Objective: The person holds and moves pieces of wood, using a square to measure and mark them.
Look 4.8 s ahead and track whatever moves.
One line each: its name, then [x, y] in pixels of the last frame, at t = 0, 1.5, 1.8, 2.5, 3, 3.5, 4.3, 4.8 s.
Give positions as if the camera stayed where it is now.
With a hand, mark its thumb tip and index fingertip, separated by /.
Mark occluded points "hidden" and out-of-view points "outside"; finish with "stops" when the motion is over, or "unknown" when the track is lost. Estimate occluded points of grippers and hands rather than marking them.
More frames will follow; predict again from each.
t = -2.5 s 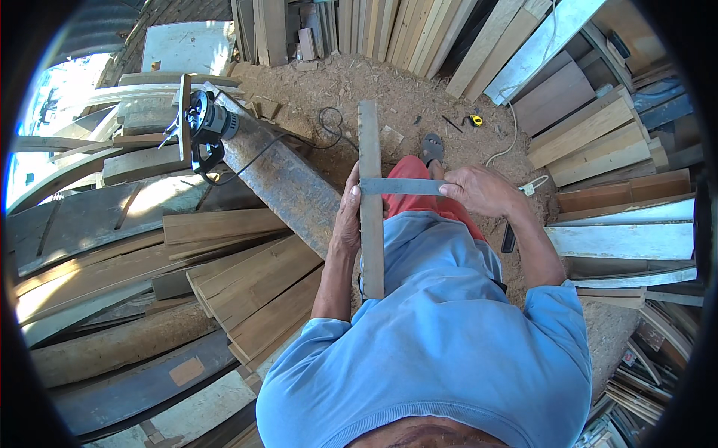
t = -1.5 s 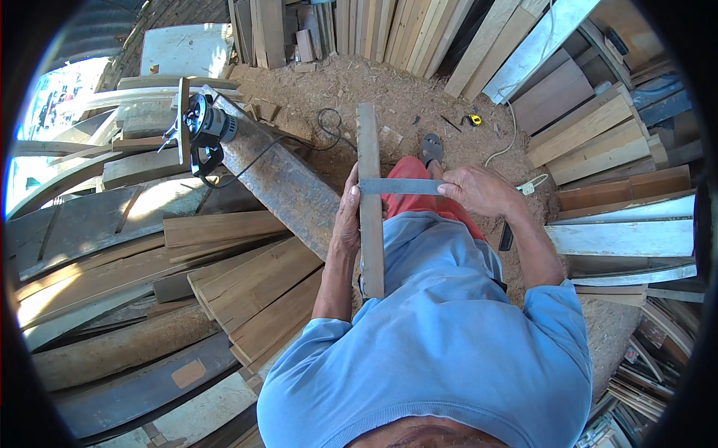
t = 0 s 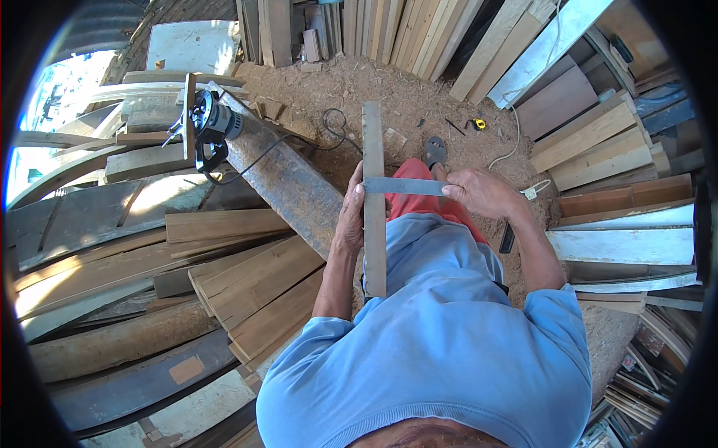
short reddish-brown wooden board: [375, 200] [324, 201] [317, 211] [318, 215] [327, 221] stops
metal try square: [431, 188] [430, 177] [421, 186] [359, 188] [346, 187] [338, 183] stops
left hand: [361, 186]/[365, 164] [340, 207]/[301, 184] [336, 220]/[305, 200] [339, 219]/[312, 194] [245, 263]/[221, 273] [230, 294]/[209, 307] stops
right hand: [447, 190]/[460, 196] [447, 187]/[452, 183] [436, 193]/[442, 190] [370, 192]/[381, 181] [357, 189]/[365, 178] [347, 186]/[361, 176] stops

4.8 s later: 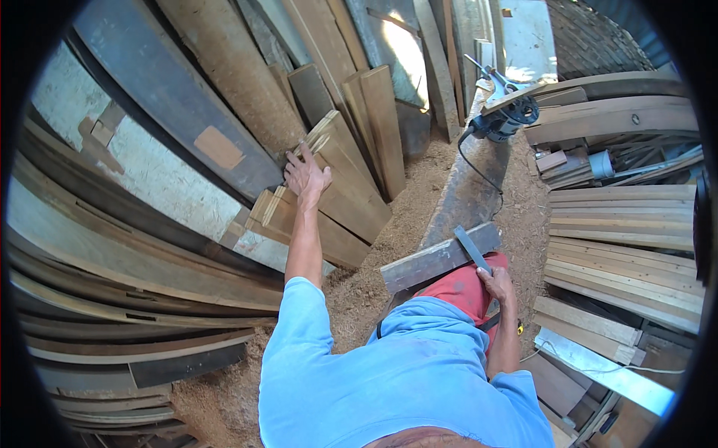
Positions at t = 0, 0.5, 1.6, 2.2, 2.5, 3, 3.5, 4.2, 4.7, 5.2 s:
short reddish-brown wooden board: [441, 258] [441, 258] [447, 251] [424, 246] [423, 248] [430, 244] [477, 251] [509, 300] [531, 310] [568, 237]
metal try square: [479, 260] [480, 262] [538, 256] [482, 233] [477, 232] [477, 234] [502, 246] [545, 267] stops
left hand: [326, 170]/[300, 141] [324, 172]/[299, 143] [444, 271]/[446, 231] [427, 246]/[432, 234] [422, 244]/[426, 238] [433, 253]/[436, 235] [479, 248]/[482, 239] [507, 278]/[507, 273] [528, 300]/[527, 281] [562, 219]/[558, 232]
right hand: [480, 269]/[486, 280] [479, 271]/[484, 282] [526, 264]/[519, 266] [476, 224]/[469, 223] [465, 233]/[469, 234] [465, 240]/[473, 236] [488, 266]/[485, 254] [504, 303]/[496, 301] [537, 309]/[527, 306] [585, 241]/[570, 238]

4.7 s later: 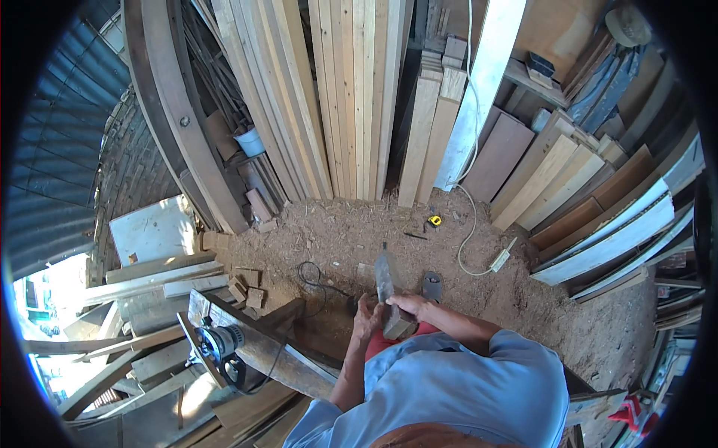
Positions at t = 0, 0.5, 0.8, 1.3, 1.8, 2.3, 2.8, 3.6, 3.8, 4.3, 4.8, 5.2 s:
short reddish-brown wooden board: [390, 296] [305, 281] [303, 265] [320, 191] [328, 154] [329, 158] [394, 180] [443, 328] [465, 327] [515, 358] [505, 370] [554, 372]
left hand: [379, 304]/[362, 295] [293, 273]/[308, 270] [294, 260]/[311, 258] [322, 191]/[330, 193] [331, 156]/[336, 156] [340, 155]/[343, 165] [400, 172]/[406, 181] [409, 220]/[403, 219] [454, 222]/[444, 229] [562, 259]/[556, 260] [549, 292]/[548, 293] [552, 301]/[549, 303]
right hand: [386, 301]/[385, 305] [298, 287]/[303, 291] [299, 256]/[306, 270] [317, 181]/[317, 175] [324, 138]/[331, 138] [334, 132]/[335, 144] [391, 190]/[400, 188] [445, 334]/[441, 329] [467, 336]/[464, 329] [508, 362]/[506, 357] [508, 379]/[505, 373] [553, 376]/[550, 372]

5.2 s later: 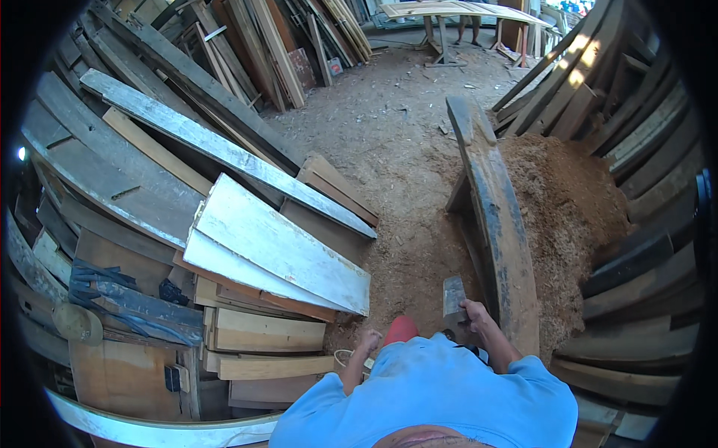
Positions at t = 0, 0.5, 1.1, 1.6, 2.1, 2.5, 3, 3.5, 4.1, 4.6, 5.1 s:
short reddish-brown wooden board: [454, 302] [423, 238] [388, 186] [377, 156] [373, 163] [366, 180] [371, 198] [376, 200] [375, 202] [378, 202] [385, 207]
short plank with thin wood strip: [342, 202] [342, 202] [342, 202] [342, 202] [342, 202] [342, 202] [342, 202] [332, 199] [331, 204] [363, 185] [363, 178]
left hand: [378, 338]/[381, 339] [351, 301]/[352, 304] [247, 180]/[227, 192] [236, 187]/[224, 200] [264, 195]/[246, 207] [374, 200]/[348, 198] [379, 205]/[366, 208] [381, 196]/[378, 210] [382, 194]/[383, 208] [385, 195]/[382, 210] [392, 198]/[391, 214]
right hand: [460, 304]/[456, 306] [427, 236]/[426, 241] [391, 183]/[393, 189] [380, 154]/[382, 159] [375, 160]/[378, 164] [368, 174]/[373, 180] [360, 188]/[368, 193] [337, 176]/[332, 176] [333, 180]/[321, 184] [360, 175]/[355, 178] [357, 162]/[349, 170]

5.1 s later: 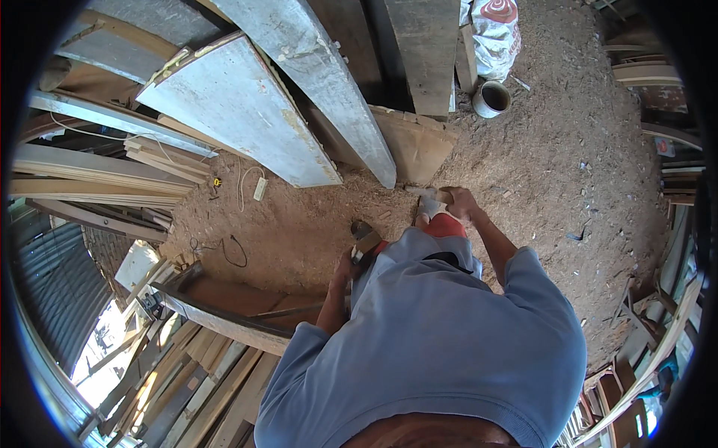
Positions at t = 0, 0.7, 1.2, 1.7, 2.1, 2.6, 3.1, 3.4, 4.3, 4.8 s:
short reddish-brown wooden board: [366, 243] [362, 242] [360, 232] [360, 245] [342, 261] [331, 268] [319, 297] [311, 294] [245, 321] [224, 322]
short plank with thin wood strip: [435, 203] [413, 157] [408, 157] [408, 157] [408, 157] hidden hidden hidden hidden hidden
left hand: [368, 259]/[359, 249] [368, 257]/[358, 248] [367, 249]/[357, 239] [361, 257]/[351, 246] [353, 271]/[347, 268] [343, 284]/[340, 281] [328, 300]/[332, 299] [320, 296]/[327, 297] [237, 321]/[249, 322] [222, 321]/[226, 324]
right hand: [448, 207]/[440, 189] [422, 156]/[428, 137] [448, 200]/[450, 200] [460, 191]/[461, 193] [398, 179]/[398, 181] [375, 190]/[378, 186] [293, 222]/[296, 223] [281, 220]/[283, 218] [217, 246]/[217, 247] [211, 241]/[211, 242]

